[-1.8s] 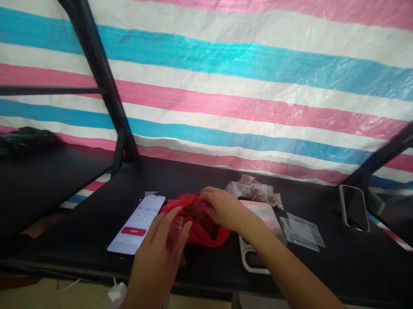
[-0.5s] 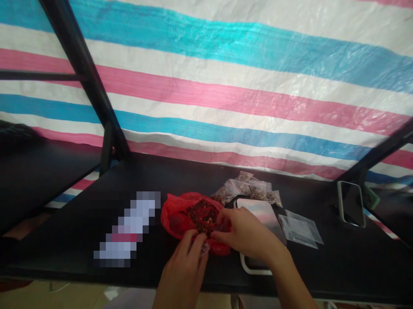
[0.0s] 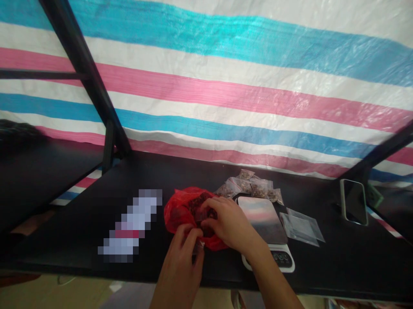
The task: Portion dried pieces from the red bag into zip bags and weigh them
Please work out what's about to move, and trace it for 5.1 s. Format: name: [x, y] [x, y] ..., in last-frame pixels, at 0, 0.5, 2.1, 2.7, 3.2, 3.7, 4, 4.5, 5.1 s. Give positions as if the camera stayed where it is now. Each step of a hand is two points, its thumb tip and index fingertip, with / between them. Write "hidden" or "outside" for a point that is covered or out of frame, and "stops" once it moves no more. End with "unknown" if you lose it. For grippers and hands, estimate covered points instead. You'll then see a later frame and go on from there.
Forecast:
red plastic bag of dried pieces: [192, 216] [197, 221] [217, 224] stops
small clear plastic cup: [203, 215] [213, 216] [214, 211] [219, 213] [213, 205] [213, 199] [208, 203] [226, 188] [221, 203]
small clear zip bag: [197, 250] [186, 236] [148, 239] [204, 233] [204, 221] [207, 213] [204, 215] [213, 211] [192, 224]
left hand: [196, 240]/[204, 238] [191, 227]/[194, 225] [171, 222]/[155, 217] [215, 228]/[204, 215] [216, 216]/[197, 199] [216, 211]/[203, 193] [217, 209]/[197, 191] [221, 207]/[213, 196] [205, 219]/[192, 207]
right hand: [203, 221]/[201, 216] [209, 223]/[213, 223] [215, 209]/[215, 210] [224, 210]/[223, 211] [216, 215]/[215, 207] [219, 209]/[214, 206] [212, 214]/[209, 212] [231, 198]/[229, 193] [219, 204]/[222, 204]

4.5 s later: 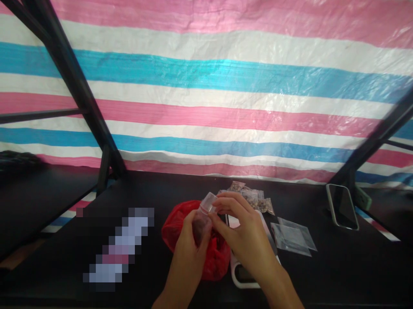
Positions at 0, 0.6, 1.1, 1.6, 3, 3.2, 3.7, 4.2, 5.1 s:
red plastic bag of dried pieces: [195, 237] [195, 237] [195, 237] [195, 237] [177, 224] [172, 227] [167, 229] stops
small clear plastic cup: [208, 203] [206, 218] [210, 230] [207, 232] hidden hidden [189, 224] [194, 213] [176, 232]
small clear zip bag: [201, 227] [178, 242] [203, 275] [180, 268] [190, 253] [188, 254] [175, 252] [182, 233] [156, 253]
left hand: [208, 222]/[201, 212] [190, 235]/[180, 225] [203, 270]/[201, 252] [183, 248]/[182, 243] [190, 250]/[192, 240] [188, 247]/[193, 242] [182, 241]/[180, 234] [188, 226]/[181, 218] [165, 238]/[159, 233]
right hand: [213, 213]/[210, 208] [205, 219]/[207, 219] [212, 231]/[210, 230] [204, 235]/[204, 233] [195, 214]/[195, 212] [189, 223]/[189, 222] [186, 223]/[186, 224] [197, 209]/[199, 211] [175, 235]/[177, 235]

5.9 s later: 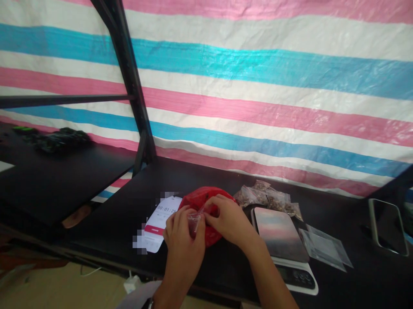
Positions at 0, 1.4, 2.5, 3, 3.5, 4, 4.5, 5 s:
red plastic bag of dried pieces: [205, 212] [214, 209] [211, 205] [213, 211] stops
small clear plastic cup: [203, 211] hidden [214, 203] [220, 202] [219, 204] [216, 210] [217, 211] [229, 207]
small clear zip bag: [194, 224] [216, 234] [211, 223] [209, 221] [214, 219] [186, 219] [205, 249] [183, 229]
left hand: [198, 216]/[196, 211] [217, 226]/[217, 227] [212, 219]/[211, 214] [212, 217]/[209, 210] [217, 218]/[211, 204] [197, 211]/[189, 202] [211, 239]/[211, 230] [196, 220]/[188, 214]
right hand: [205, 212]/[204, 212] [227, 187]/[220, 191] [212, 206]/[210, 202] [222, 200]/[221, 198] [226, 212]/[217, 200] [216, 213]/[213, 205] [221, 217]/[216, 210] [231, 212]/[225, 204]

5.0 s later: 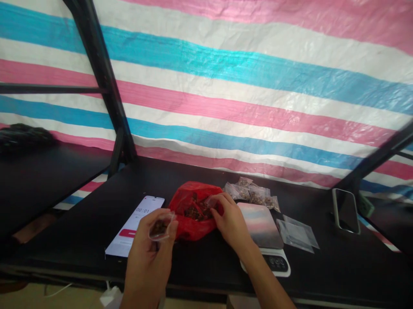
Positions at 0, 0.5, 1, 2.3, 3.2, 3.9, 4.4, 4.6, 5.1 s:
red plastic bag of dried pieces: [196, 209] [196, 208] [201, 202] [199, 205] stops
small clear plastic cup: [212, 204] [216, 211] [212, 211] [208, 212] [207, 210] [220, 203] [225, 200] [220, 202] [222, 188]
small clear zip bag: [161, 230] [195, 237] [184, 233] [177, 236] [181, 225] [203, 217] [214, 217] [212, 215] [196, 209]
left hand: [175, 220]/[167, 215] [197, 233]/[196, 222] [197, 223]/[192, 223] [182, 217]/[182, 215] [193, 217]/[189, 213] [213, 213]/[207, 206] [225, 213]/[216, 202] [225, 211]/[216, 200] [208, 204]/[196, 196]
right hand: [214, 209]/[208, 202] [216, 217]/[213, 210] [211, 216]/[209, 212] [208, 213]/[207, 212] [212, 206]/[203, 207] [224, 198]/[214, 197] [227, 206]/[224, 189] [223, 210]/[215, 193] [226, 196]/[225, 182]

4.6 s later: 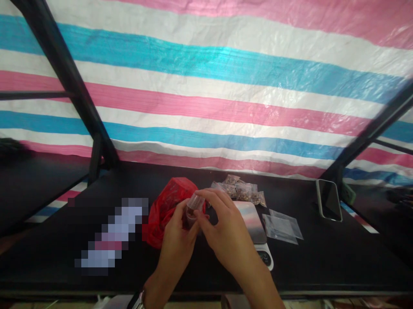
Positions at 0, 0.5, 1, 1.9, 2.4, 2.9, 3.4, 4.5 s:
small clear plastic cup: [196, 203] [197, 189] [187, 203] [184, 213] [178, 199] [183, 200] [180, 217] [180, 214]
small clear zip bag: [191, 217] [173, 212] [167, 226] [162, 225] [173, 219] [166, 221] [162, 224] [161, 227]
left hand: [203, 212]/[197, 201] [183, 206]/[174, 199] [175, 212]/[173, 214] [171, 212]/[166, 210] [181, 215]/[173, 206] [173, 213]/[165, 205] [166, 208]/[162, 206] [164, 206]/[161, 206]
right hand: [200, 211]/[190, 195] [201, 197]/[199, 183] [191, 205]/[183, 202] [189, 210]/[185, 209] [182, 208]/[179, 193] [184, 208]/[180, 195] [179, 220]/[174, 216] [184, 214]/[180, 212]

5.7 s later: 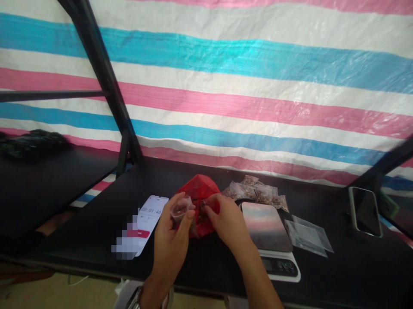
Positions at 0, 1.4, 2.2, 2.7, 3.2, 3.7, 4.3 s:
small clear plastic cup: [203, 208] hidden hidden hidden hidden hidden [218, 207]
small clear zip bag: [183, 213] [258, 221] [258, 221] [258, 221] [258, 221] [258, 221] [268, 205]
left hand: [193, 205]/[183, 196] [231, 212]/[237, 206] [228, 215]/[233, 214] [227, 215]/[231, 211] [229, 216]/[232, 211] [231, 216]/[235, 211] [236, 216]/[241, 213]
right hand: [207, 207]/[205, 203] [297, 201]/[285, 200] [294, 263]/[280, 213] [292, 265]/[280, 217] [290, 230]/[287, 206] [296, 259]/[283, 221] [275, 201]/[272, 205]

